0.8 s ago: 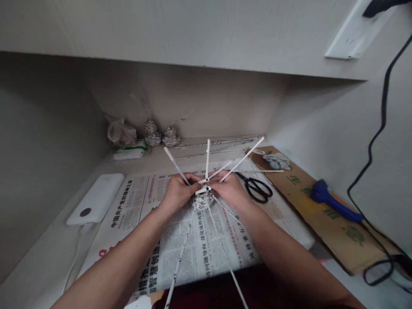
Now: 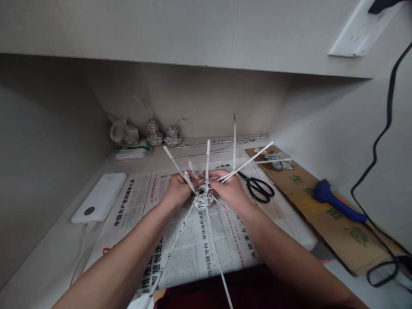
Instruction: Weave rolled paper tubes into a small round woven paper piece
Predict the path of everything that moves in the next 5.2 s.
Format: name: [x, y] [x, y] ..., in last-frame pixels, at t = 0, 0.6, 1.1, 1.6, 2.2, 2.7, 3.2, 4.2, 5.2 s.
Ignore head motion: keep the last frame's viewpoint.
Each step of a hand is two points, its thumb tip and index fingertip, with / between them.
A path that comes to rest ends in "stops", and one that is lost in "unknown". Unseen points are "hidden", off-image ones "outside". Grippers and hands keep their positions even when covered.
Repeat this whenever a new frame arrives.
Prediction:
right hand: [209, 183]/[205, 176] [210, 184]/[205, 180] [210, 185]/[211, 188] [211, 184]/[210, 186] [213, 183]/[214, 185] [213, 183]/[214, 185] [209, 179]/[210, 181] [213, 180]/[211, 182] [210, 174]/[213, 178]

